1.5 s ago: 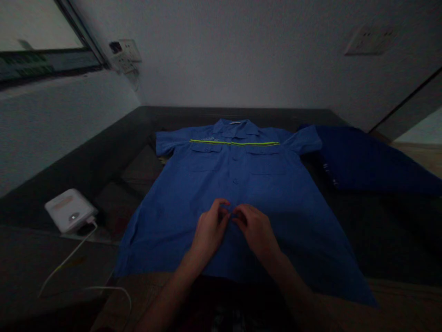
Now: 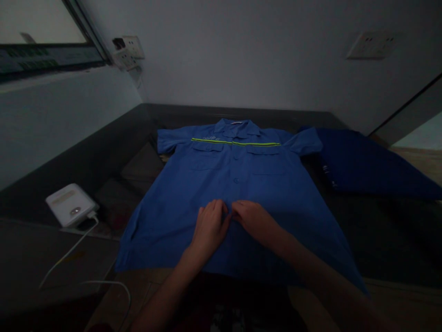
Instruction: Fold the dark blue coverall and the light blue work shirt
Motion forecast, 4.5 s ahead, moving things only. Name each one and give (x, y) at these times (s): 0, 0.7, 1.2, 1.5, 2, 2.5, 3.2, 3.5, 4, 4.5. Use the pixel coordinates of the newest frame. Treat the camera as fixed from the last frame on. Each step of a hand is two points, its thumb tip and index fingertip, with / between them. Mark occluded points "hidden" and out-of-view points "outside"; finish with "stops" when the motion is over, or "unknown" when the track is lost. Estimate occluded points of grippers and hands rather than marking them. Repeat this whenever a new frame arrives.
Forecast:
left hand: (227, 214)/(227, 214) (230, 214)/(230, 216) (234, 213)/(231, 217) (235, 215)/(228, 221) (232, 218)/(231, 217) (234, 216)/(232, 216) (232, 212)/(231, 219) (231, 212)/(230, 219) (225, 226)/(240, 211) (220, 232)/(239, 216)
right hand: (234, 213)/(232, 217) (237, 212)/(239, 216) (234, 209)/(240, 211) (233, 210)/(240, 212) (235, 211)/(240, 210) (234, 210)/(239, 210) (238, 211)/(241, 211) (237, 213)/(238, 214) (250, 230)/(247, 212) (251, 232)/(248, 213)

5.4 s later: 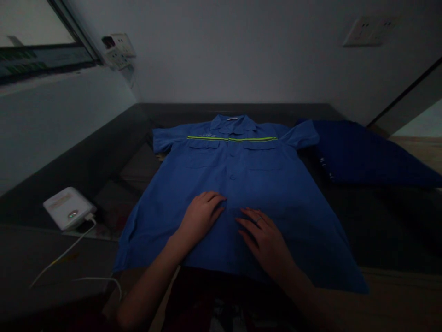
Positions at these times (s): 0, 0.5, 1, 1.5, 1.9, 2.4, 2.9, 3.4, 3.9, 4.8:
left hand: (222, 207)/(227, 200) (224, 200)/(224, 202) (221, 207)/(222, 208) (221, 220)/(229, 204) (220, 221)/(229, 206) (220, 221)/(228, 203) (230, 266)/(233, 258) (235, 266)/(229, 262) (231, 256)/(228, 264) (232, 246)/(230, 252)
right hand: (242, 230)/(235, 220) (244, 228)/(236, 220) (245, 228)/(237, 220) (244, 230)/(236, 222) (230, 272)/(227, 249) (236, 283)/(246, 267) (261, 260)/(253, 254) (257, 250)/(255, 247) (243, 253)/(240, 257) (246, 243)/(239, 250)

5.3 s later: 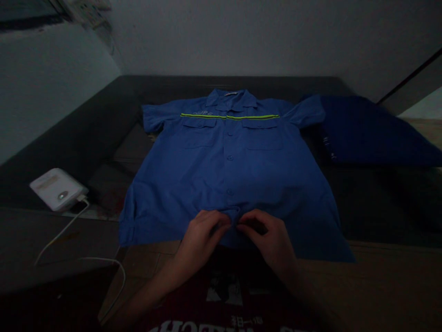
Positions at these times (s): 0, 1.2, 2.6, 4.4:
left hand: (226, 223)/(229, 228) (229, 221)/(227, 228) (214, 223)/(219, 223) (122, 218)/(119, 208)
right hand: (238, 223)/(238, 225) (235, 223)/(238, 231) (265, 223)/(265, 228) (338, 241)/(344, 215)

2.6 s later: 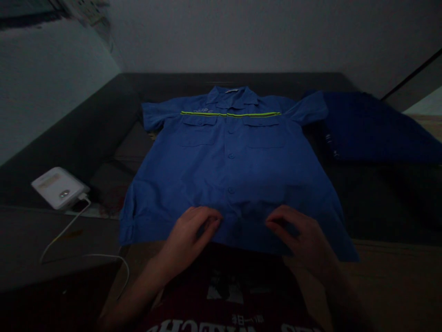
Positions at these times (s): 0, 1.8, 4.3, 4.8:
left hand: (215, 221)/(221, 221) (123, 216)/(120, 207) (166, 204)/(173, 196) (236, 177)/(249, 161)
right hand: (267, 221)/(267, 226) (341, 240)/(347, 214) (326, 190)/(316, 179) (235, 116)/(236, 109)

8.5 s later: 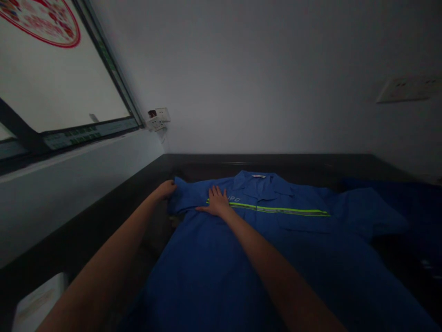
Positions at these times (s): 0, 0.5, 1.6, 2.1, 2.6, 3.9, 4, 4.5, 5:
left hand: (182, 184)/(180, 187) (211, 179)/(210, 179) (184, 217)/(188, 214) (211, 216)/(212, 204) (211, 219)/(208, 205) (210, 220)/(214, 206) (211, 220)/(216, 208) (218, 206)/(219, 191) (330, 213)/(333, 203)
right hand: (196, 207)/(210, 188) (216, 183)/(218, 175) (232, 191)/(227, 185) (212, 186)/(208, 182) (206, 193)/(204, 185) (219, 197)/(217, 189) (225, 197)/(222, 189) (381, 243)/(369, 239) (391, 230)/(391, 227)

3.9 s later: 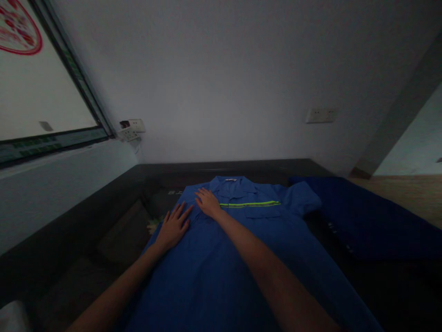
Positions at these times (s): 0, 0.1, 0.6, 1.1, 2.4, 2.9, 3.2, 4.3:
left hand: (189, 221)/(192, 208) (189, 221)/(194, 210) (195, 208)/(196, 195) (280, 202)/(282, 195) (287, 196)/(286, 187) (295, 185)/(292, 184) (309, 189)/(295, 185) (288, 178)/(288, 179)
right hand: (196, 200)/(194, 193) (201, 198)/(199, 192) (306, 216)/(300, 215) (313, 207)/(314, 206) (314, 210)/(315, 195) (317, 207)/(306, 192) (296, 209)/(285, 204) (300, 209)/(300, 205)

